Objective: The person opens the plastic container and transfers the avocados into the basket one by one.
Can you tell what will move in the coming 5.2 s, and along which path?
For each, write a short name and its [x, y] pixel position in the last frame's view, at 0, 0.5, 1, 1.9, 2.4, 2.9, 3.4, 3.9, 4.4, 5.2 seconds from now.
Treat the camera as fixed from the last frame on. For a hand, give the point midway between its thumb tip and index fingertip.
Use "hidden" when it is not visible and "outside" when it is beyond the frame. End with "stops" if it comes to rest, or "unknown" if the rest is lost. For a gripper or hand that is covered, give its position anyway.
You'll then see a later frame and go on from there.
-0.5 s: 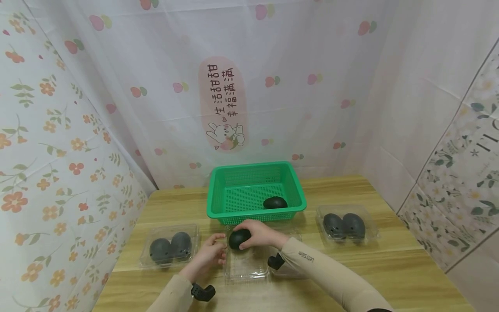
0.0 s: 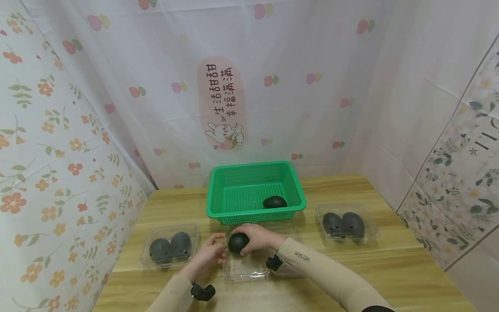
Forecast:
dark avocado: [239, 243] [240, 244] [240, 244] [240, 242] [240, 239] [242, 235] [243, 231] [243, 228] [244, 223] [244, 217]
right hand: [238, 245] [239, 246] [240, 246] [240, 245] [239, 241] [241, 238] [242, 232] [243, 229] [243, 225] [243, 217]

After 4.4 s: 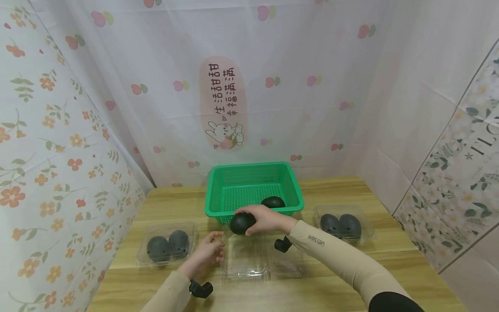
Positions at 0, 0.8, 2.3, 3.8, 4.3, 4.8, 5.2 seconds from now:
dark avocado: [242, 223] [243, 216] [246, 195] [253, 195] [253, 198] stops
right hand: [242, 224] [242, 216] [245, 195] [252, 195] [252, 197] stops

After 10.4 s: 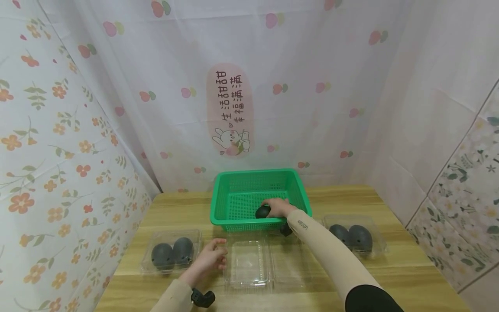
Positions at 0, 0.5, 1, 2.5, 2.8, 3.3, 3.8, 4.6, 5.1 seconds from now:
right hand: [265, 213] [265, 214] [266, 213] [281, 208] [312, 214] [353, 230] [352, 235] unknown

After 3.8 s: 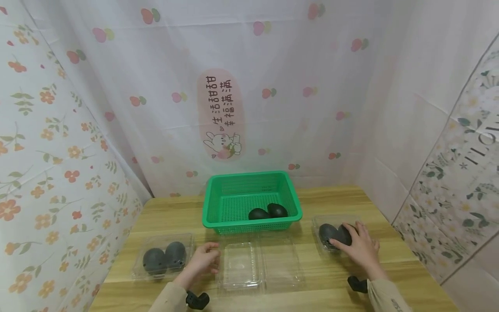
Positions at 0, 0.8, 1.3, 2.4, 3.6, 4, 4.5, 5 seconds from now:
open clear plastic clamshell container: [260, 264] [262, 266] [262, 267] [229, 246] [174, 204] [166, 203] [156, 203] [169, 211]
left hand: [221, 251] [224, 252] [222, 252] [190, 230] [129, 193] unknown

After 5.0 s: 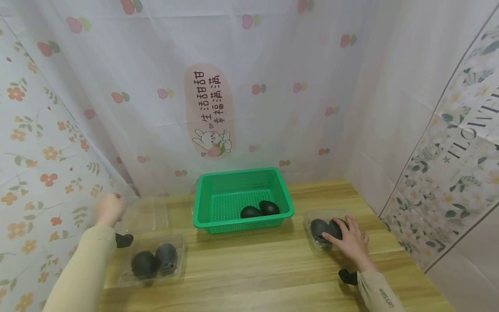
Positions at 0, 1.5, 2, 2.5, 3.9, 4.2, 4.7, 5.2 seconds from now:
open clear plastic clamshell container: [158, 212] [167, 219] stops
closed clear plastic container with two avocados: hidden [331, 231] [330, 231] hidden [320, 238] [314, 241] [310, 242] [309, 243]
left hand: [122, 201] [134, 210] [137, 214] [147, 201] [246, 242] [264, 249] [278, 254] [290, 250]

